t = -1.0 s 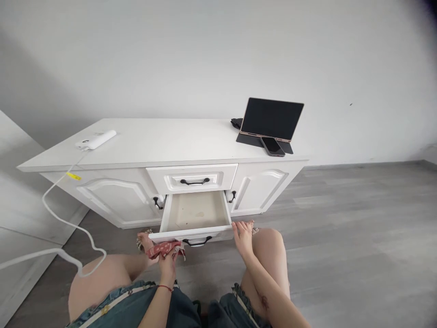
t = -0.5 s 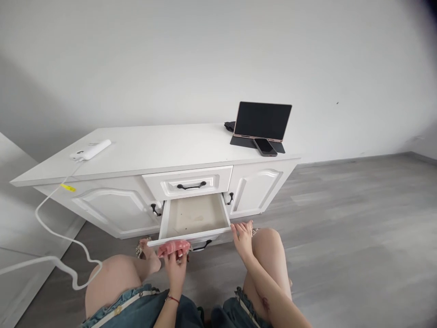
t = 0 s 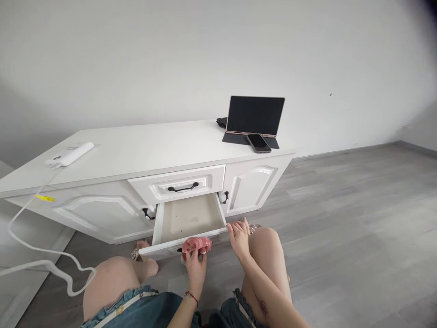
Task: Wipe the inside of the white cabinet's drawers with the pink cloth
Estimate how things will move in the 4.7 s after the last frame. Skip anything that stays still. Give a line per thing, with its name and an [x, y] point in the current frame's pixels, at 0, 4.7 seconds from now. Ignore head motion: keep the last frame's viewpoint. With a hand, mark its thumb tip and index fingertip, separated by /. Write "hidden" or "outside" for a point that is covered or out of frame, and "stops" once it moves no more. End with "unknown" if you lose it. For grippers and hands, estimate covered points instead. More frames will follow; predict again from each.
pink cloth: [197, 245] [200, 264]
left hand: [203, 251]/[201, 245] [192, 272]/[189, 270]
right hand: [229, 225]/[226, 230] [199, 257]/[198, 256]

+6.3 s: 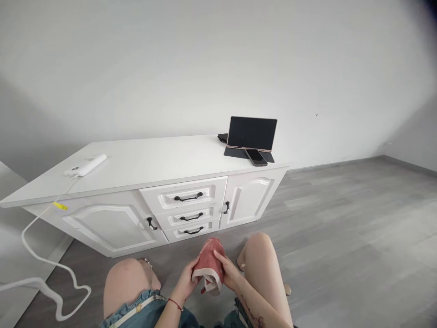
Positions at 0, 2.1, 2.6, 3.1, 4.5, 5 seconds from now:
pink cloth: [210, 264] hidden [262, 206] [234, 183] hidden hidden
white drawer with black handle: [187, 195] [186, 201] [188, 210] [189, 219] [188, 227] [190, 228]
left hand: [202, 259]/[202, 258] [186, 208]/[186, 208] [187, 223]/[187, 223] [186, 243]/[185, 240] [189, 253]/[187, 252] [188, 252]/[186, 256]

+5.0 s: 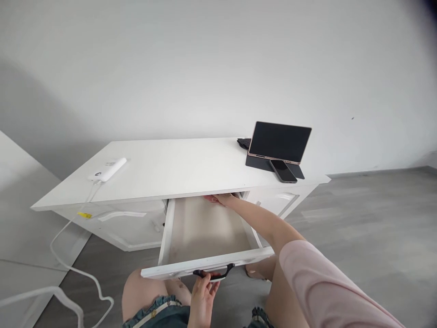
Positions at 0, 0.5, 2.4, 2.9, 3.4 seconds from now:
pink cloth: hidden hidden hidden [192, 251] [218, 231]

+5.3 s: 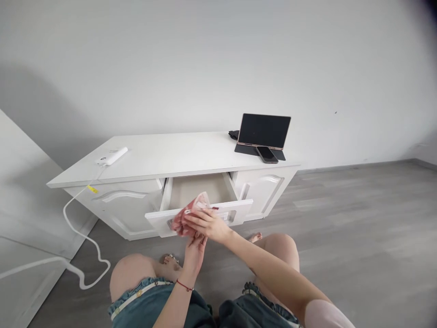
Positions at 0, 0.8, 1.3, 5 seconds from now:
pink cloth: [189, 216] [225, 225] [164, 232] hidden
white drawer with black handle: [200, 202] [199, 187] stops
left hand: [202, 234]/[197, 229] [199, 240]/[197, 232] [164, 270]/[160, 272] [203, 218]/[201, 218]
right hand: [197, 228]/[185, 222] [213, 229]/[226, 219] [167, 220]/[163, 225] unknown

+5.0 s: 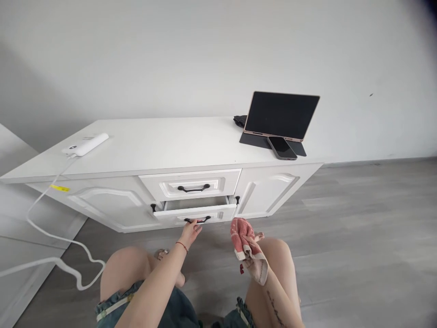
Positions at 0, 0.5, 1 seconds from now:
pink cloth: hidden [239, 242] [217, 218]
white drawer with black handle: [196, 211] [195, 227] [194, 235]
left hand: [198, 220]/[195, 220] [198, 243]/[194, 245] [198, 254]/[193, 257]

